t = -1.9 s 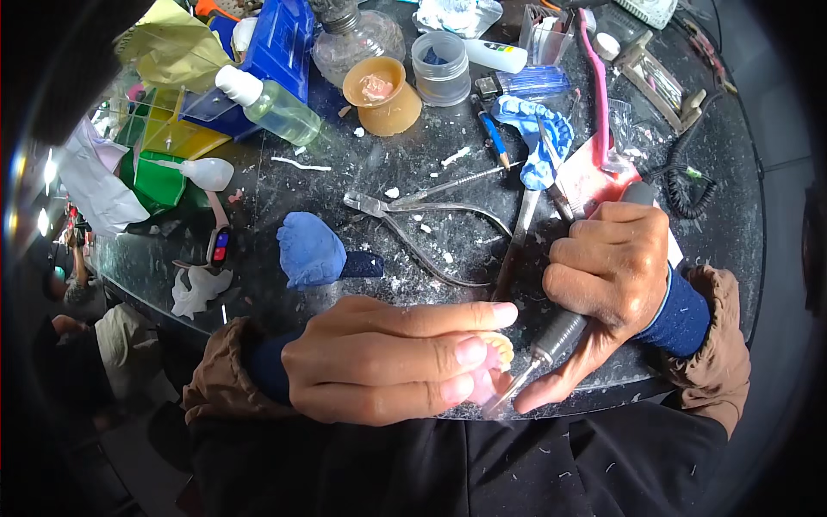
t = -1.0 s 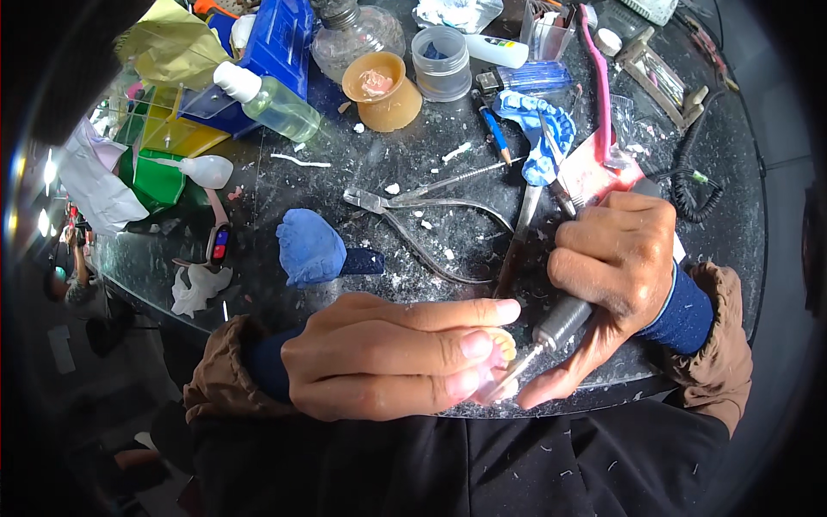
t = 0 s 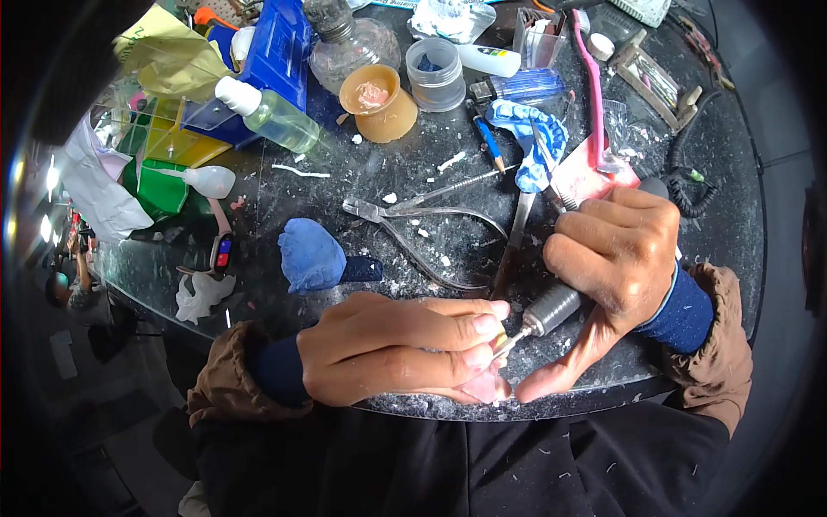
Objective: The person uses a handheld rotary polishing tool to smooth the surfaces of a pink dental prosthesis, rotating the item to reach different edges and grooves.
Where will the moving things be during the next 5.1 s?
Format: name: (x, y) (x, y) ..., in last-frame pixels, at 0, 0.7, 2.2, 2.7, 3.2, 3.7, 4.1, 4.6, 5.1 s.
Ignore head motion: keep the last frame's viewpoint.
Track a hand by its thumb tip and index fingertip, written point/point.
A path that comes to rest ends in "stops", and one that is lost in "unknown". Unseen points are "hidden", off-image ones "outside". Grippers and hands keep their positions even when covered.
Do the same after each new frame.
pink denture with teeth: (491, 367) (491, 364) (456, 326) (441, 302) (448, 293) (462, 296) (476, 302) (479, 303) (481, 306)
grey handheld rotary polishing tool: (562, 302) (565, 324) (613, 217) (611, 210) (608, 207) (589, 238) (560, 267) stops
left hand: (452, 396)/(490, 364) (447, 396)/(481, 362) (472, 380)/(438, 297) (448, 402)/(461, 242) (468, 383)/(440, 205) (466, 382)/(471, 242) (482, 370)/(474, 258) (489, 365)/(470, 273) (491, 367)/(476, 272)
right hand: (514, 379)/(595, 279) (518, 384)/(591, 289) (546, 285)/(615, 203) (539, 261)/(616, 205) (537, 255)/(614, 206) (525, 330)/(610, 231) (503, 346)/(575, 246) (505, 343)/(574, 246) (511, 355)/(591, 254)

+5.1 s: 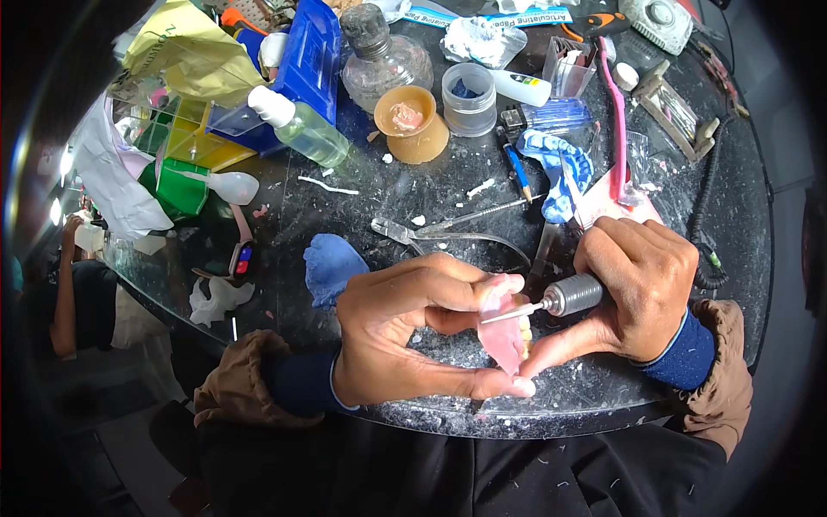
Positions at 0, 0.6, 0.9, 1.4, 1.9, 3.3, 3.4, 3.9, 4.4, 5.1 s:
pink denture with teeth: (504, 331) (505, 333) (507, 334) (504, 338) (505, 366) (503, 387) (503, 385) (508, 381) stops
grey handheld rotary polishing tool: (583, 292) (583, 299) (587, 295) (589, 308) (587, 330) (585, 355) (584, 341) (584, 340) (587, 329) (592, 314)
left hand: (508, 388)/(502, 298) (508, 387)/(503, 301) (509, 390)/(509, 306) (504, 392)/(507, 306) (482, 406)/(491, 345) (470, 417)/(498, 386) (471, 415)/(498, 383) (473, 412)/(496, 393) (505, 396)/(481, 382) (474, 400)/(490, 382)
right hand: (526, 377)/(607, 284) (528, 378)/(610, 289) (526, 378)/(614, 288) (530, 365)/(603, 278) (532, 372)/(609, 309) (531, 385)/(609, 317) (527, 384)/(610, 316) (530, 369)/(605, 305) (526, 358)/(612, 307) (529, 347)/(615, 294)

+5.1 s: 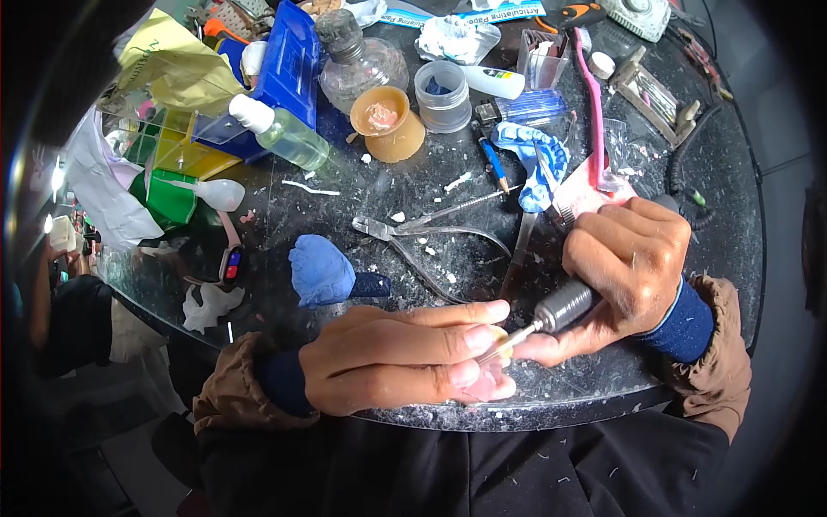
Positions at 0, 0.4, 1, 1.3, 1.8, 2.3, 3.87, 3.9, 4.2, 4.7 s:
pink denture with teeth: (490, 364) (489, 359) (496, 359) (493, 361) (495, 365) (457, 294) (495, 341) (496, 335) (489, 329) (479, 317)
grey handheld rotary polishing tool: (575, 300) (565, 319) (565, 318) (567, 308) (569, 315) (603, 309) (571, 369) (572, 369) (560, 382) (580, 287)
left hand: (460, 392)/(470, 369) (456, 392)/(483, 360) (466, 391)/(489, 353) (465, 393)/(489, 358) (461, 394)/(484, 365) (483, 364)/(444, 266) (481, 367)/(475, 334) (483, 377)/(482, 328) (490, 354)/(514, 279) (466, 360)/(478, 283)
right hand: (514, 337)/(597, 279) (512, 348)/(591, 293) (518, 342)/(581, 283) (518, 334)/(583, 279) (525, 343)/(586, 289) (540, 289)/(595, 268) (537, 324)/(526, 286) (538, 324)/(527, 286) (542, 323)/(518, 301) (519, 360)/(595, 261)

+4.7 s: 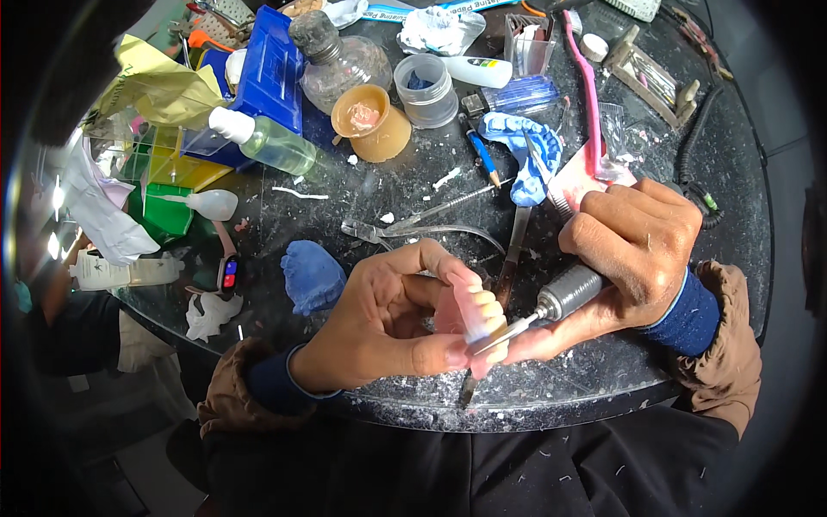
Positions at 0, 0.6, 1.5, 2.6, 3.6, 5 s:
pink denture with teeth: (472, 321) (459, 308) (460, 313) (484, 336) (483, 342) (484, 345)
grey handheld rotary polishing tool: (580, 284) (579, 285) (577, 306) (589, 298) (598, 292) (598, 294)
left hand: (460, 366)/(471, 285) (467, 352)/(447, 287) (474, 330)/(420, 273) (472, 362)/(471, 307) (474, 365)/(509, 301) (475, 367)/(504, 312)
right hand: (518, 362)/(595, 257) (505, 339)/(606, 266) (514, 341)/(602, 268) (525, 328)/(610, 257) (534, 332)/(615, 238) (532, 340)/(617, 248)

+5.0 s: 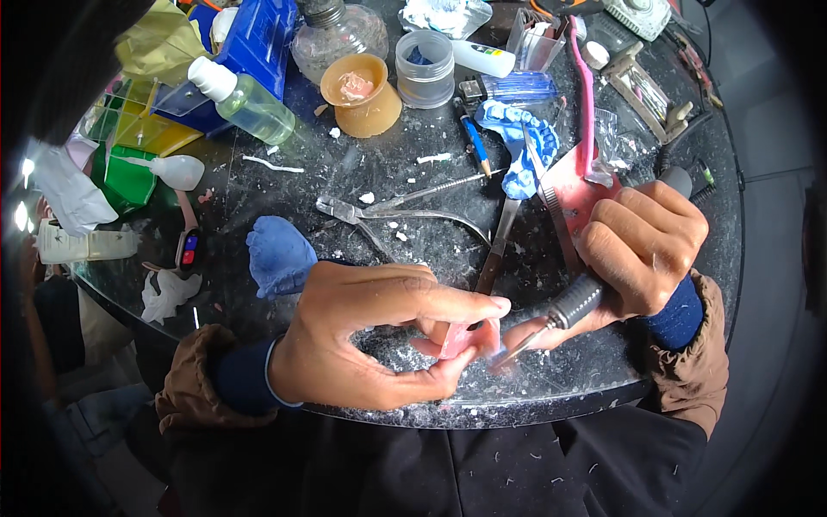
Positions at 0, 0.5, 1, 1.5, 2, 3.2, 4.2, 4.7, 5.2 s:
pink denture with teeth: (468, 340) (469, 339) (481, 318) (511, 323) (487, 315) (466, 323) (460, 329) (482, 329) (504, 351)
grey handheld rotary polishing tool: (584, 293) (594, 273) (564, 359) (571, 378) (565, 388) (580, 310) (581, 315) (647, 216) (614, 306)
left hand: (455, 363)/(493, 305) (456, 363)/(497, 308) (465, 325)/(474, 245) (461, 331)/(485, 306) (460, 346)/(461, 348) (433, 348)/(439, 367) (434, 341)/(438, 361) (445, 341)/(448, 367) (448, 365)/(455, 373)
right hand: (513, 336)/(607, 249) (514, 332)/(609, 230) (500, 323)/(515, 261) (514, 324)/(524, 290) (540, 327)/(519, 307) (518, 372)/(605, 279) (514, 357)/(593, 266) (569, 253)/(592, 212) (532, 373)/(531, 339)

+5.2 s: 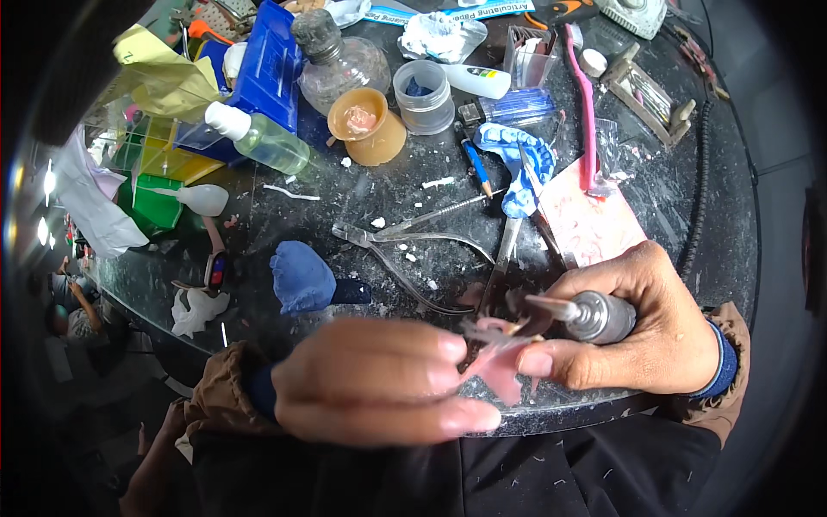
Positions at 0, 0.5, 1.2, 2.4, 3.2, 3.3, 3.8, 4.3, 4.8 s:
pink denture with teeth: (500, 362) (503, 340) (496, 342) (461, 387) stops
grey handheld rotary polishing tool: (605, 318) (602, 306) (594, 304) (583, 307) (580, 302) (579, 310) (575, 312) (578, 316) (572, 324)
left hand: (452, 374)/(454, 382) (477, 357)/(463, 342) (464, 357)/(452, 334) (457, 358)/(486, 342) (455, 358)/(479, 345) stops
right hand: (521, 383)/(525, 350) (519, 373)/(538, 340) (519, 360)/(519, 334) (534, 368)/(595, 281) (520, 372)/(595, 282) (518, 367)/(599, 279) (520, 364)/(594, 272) (523, 368)/(589, 280) (521, 371)/(592, 283)

